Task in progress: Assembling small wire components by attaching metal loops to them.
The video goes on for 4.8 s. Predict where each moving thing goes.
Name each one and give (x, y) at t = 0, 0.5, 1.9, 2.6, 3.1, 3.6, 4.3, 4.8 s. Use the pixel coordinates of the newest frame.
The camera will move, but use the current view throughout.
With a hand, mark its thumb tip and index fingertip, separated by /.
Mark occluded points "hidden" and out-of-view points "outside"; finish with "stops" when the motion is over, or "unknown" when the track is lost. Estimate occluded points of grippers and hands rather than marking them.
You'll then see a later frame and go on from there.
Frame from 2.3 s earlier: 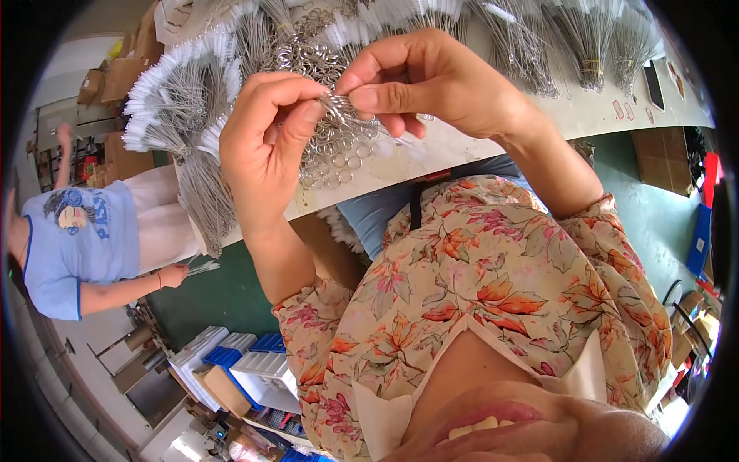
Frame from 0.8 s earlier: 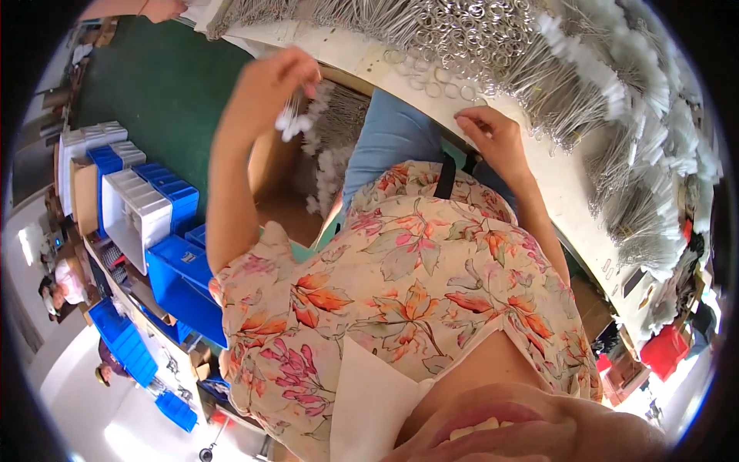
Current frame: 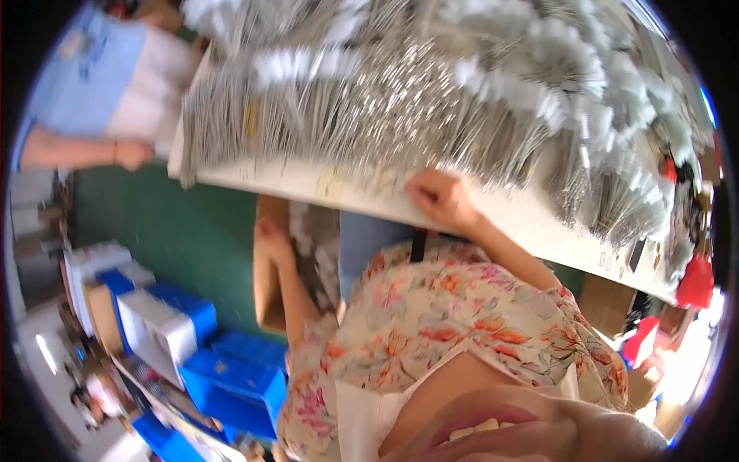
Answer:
bunch of white-tipped wire brushes: hidden hidden hidden hidden hidden (658, 84) (636, 45) (470, 197)
left hand: (289, 207)/(290, 204) outside outside (281, 84)/(300, 80) (306, 80)/(326, 79) (295, 96)/(312, 94) (458, 82)/(469, 78) (497, 144)/(500, 136)
right hand: (432, 187)/(430, 182) (523, 143)/(520, 135) (622, 10)/(621, 9) (613, 100)/(617, 98) (610, 101)/(614, 101) (659, 96)/(658, 96) (644, 62)/(626, 46) (520, 120)/(502, 112)

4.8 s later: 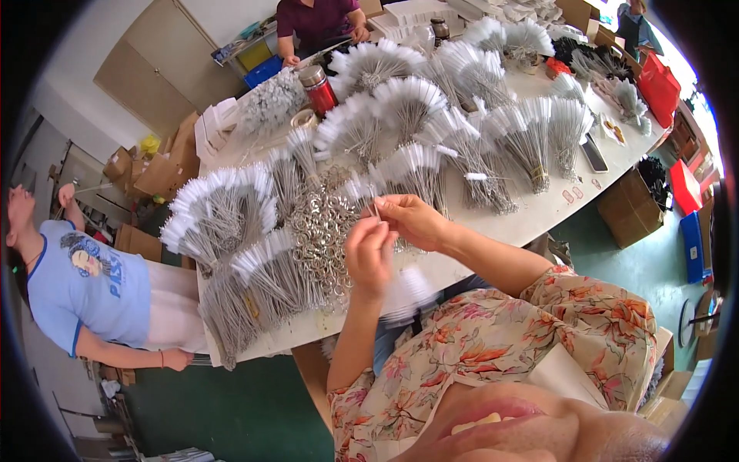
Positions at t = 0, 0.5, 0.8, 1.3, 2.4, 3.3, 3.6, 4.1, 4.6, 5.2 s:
bunch of white-tipped wire brushes: (396, 275) (453, 254) (481, 243) (518, 227) (431, 238) (441, 232) (368, 274) (358, 275) (361, 279) (364, 276)
metal split ring: hidden hidden hidden (344, 264) (358, 260) (363, 280) (359, 276) (355, 270) stops
left hand: (383, 230)/(378, 225) (399, 259)/(353, 213) (407, 282)/(397, 275) (341, 267)/(340, 263) (347, 252)/(353, 243) (360, 281)/(362, 265) (357, 282)/(346, 259) (355, 278)/(343, 257) (356, 282)/(348, 259) (343, 274)/(339, 255)
right hand: (381, 203)/(370, 209) (383, 259)/(378, 260) (406, 278)/(415, 289) (472, 255)/(468, 256) (376, 273)/(371, 269) (392, 287)/(382, 284) (381, 277)/(373, 271) (365, 266)/(359, 270) (369, 276)/(366, 278) (372, 272)/(370, 273)

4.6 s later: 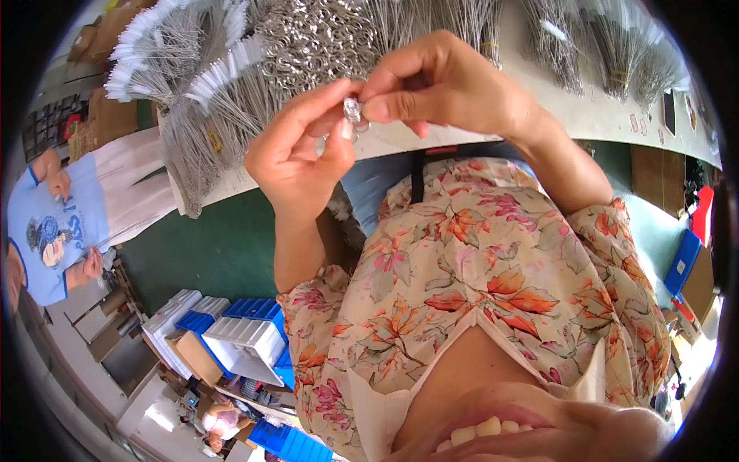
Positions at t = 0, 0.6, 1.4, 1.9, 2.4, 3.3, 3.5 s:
bunch of white-tipped wire brushes: (358, 117) (361, 108) (509, 117) (478, 116) stops
metal split ring: (351, 110) (347, 107) (418, 120) stops
left hand: (349, 125)/(340, 87) (330, 107)/(327, 76) (194, 141)/(191, 145) (189, 141)/(187, 148) (177, 130)/(178, 133) (217, 89)/(221, 92) (240, 95)/(233, 99)
right hand: (375, 122)/(369, 121) (378, 109)/(373, 109) (439, 114)/(431, 106) (389, 23)/(411, 15) (402, 17)/(408, 13) outside outside

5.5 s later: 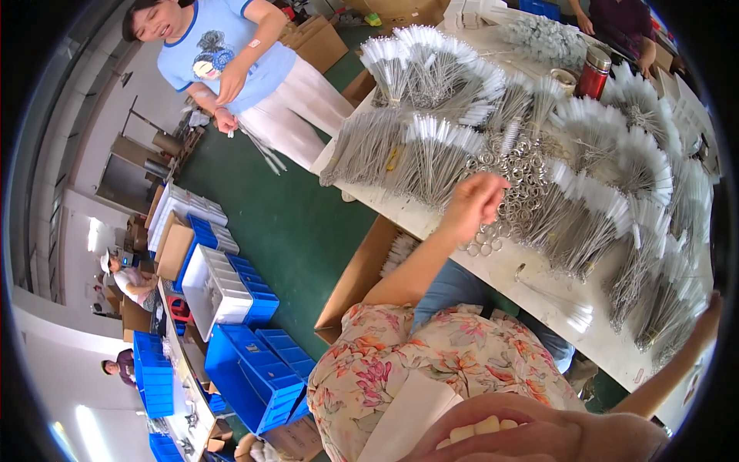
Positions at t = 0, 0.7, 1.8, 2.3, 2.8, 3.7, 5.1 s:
bunch of thin wire brushes: hidden (541, 204) (540, 191) (543, 212) (550, 287) (606, 341) (621, 362)
left hand: (483, 185)/(497, 190) (518, 231)/(524, 241) (524, 214)/(535, 223) (559, 231)/(561, 229) (569, 271)/(578, 260) (539, 264)/(540, 255) (532, 286)/(533, 281)
right hand: (699, 236)/(696, 231) (549, 207)/(546, 218) (590, 224)/(574, 206) (583, 238)/(578, 219) (607, 239)/(597, 226) (589, 328)/(587, 324) (596, 336)/(594, 340)

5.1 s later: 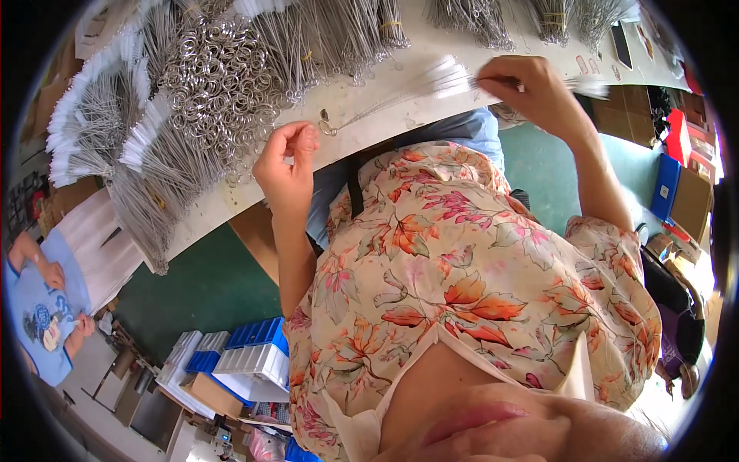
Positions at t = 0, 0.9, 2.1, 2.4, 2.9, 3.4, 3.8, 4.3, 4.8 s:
bunch of white-tipped wire brushes: (404, 95) (323, 136) (319, 126) (306, 133) (344, 143) (325, 145) (272, 129) (269, 134) (220, 132)
metal split ring: (327, 125) (296, 140) (277, 123) (271, 128) (278, 136) (264, 132) (236, 131) (208, 128) (163, 120)
bunch of thin wire brushes: (554, 87) (322, 136) (300, 135) (286, 143) (325, 156) (305, 161) (246, 152) (239, 168) (189, 173)
left hand: (336, 136)/(331, 130) (285, 150)/(283, 127) (271, 138)/(246, 104) (268, 148)/(241, 115) (270, 158)/(250, 119) (240, 144)/(228, 120) (200, 141)/(210, 124) (170, 143)/(177, 132) (122, 148)/(131, 129)
right hand: (485, 87)/(487, 90) (329, 132)/(324, 133) (287, 126)/(287, 124) (297, 131)/(291, 132) (288, 131)/(289, 138) (278, 143)/(280, 148) (251, 136)/(254, 138) (216, 145)/(223, 144) (177, 152)/(176, 133)

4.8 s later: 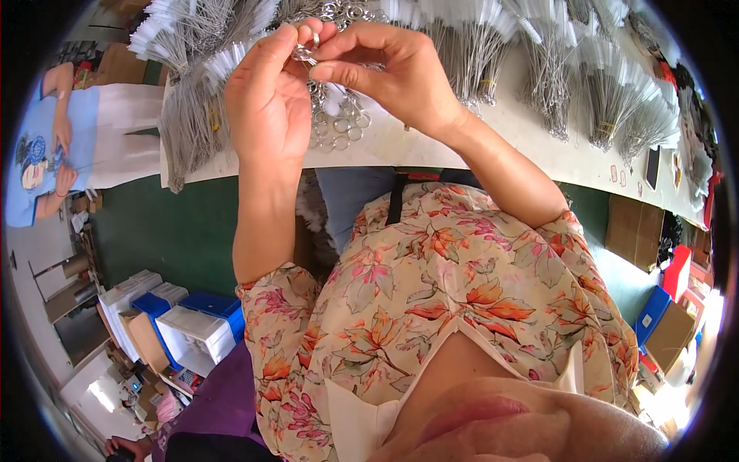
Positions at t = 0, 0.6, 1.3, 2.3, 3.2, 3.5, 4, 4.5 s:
bunch of white-tipped wire brushes: (316, 92) (272, 104) (292, 226) hidden hidden hidden hidden hidden
metal split ring: (308, 46) (291, 42) hidden hidden hidden hidden hidden hidden
bunch of thin wire brushes: (316, 92) (272, 104) (292, 226) hidden hidden hidden hidden hidden
left hand: (279, 35)/(299, 29) (268, 21)/(283, 38) (327, 203)/(323, 197) (176, 9)/(176, 6) outside outside outside outside
right hand: (322, 70)/(324, 59) (316, 8)/(308, 22) (379, 132)/(375, 146) (472, 14)/(459, 32) outside outside outside outside

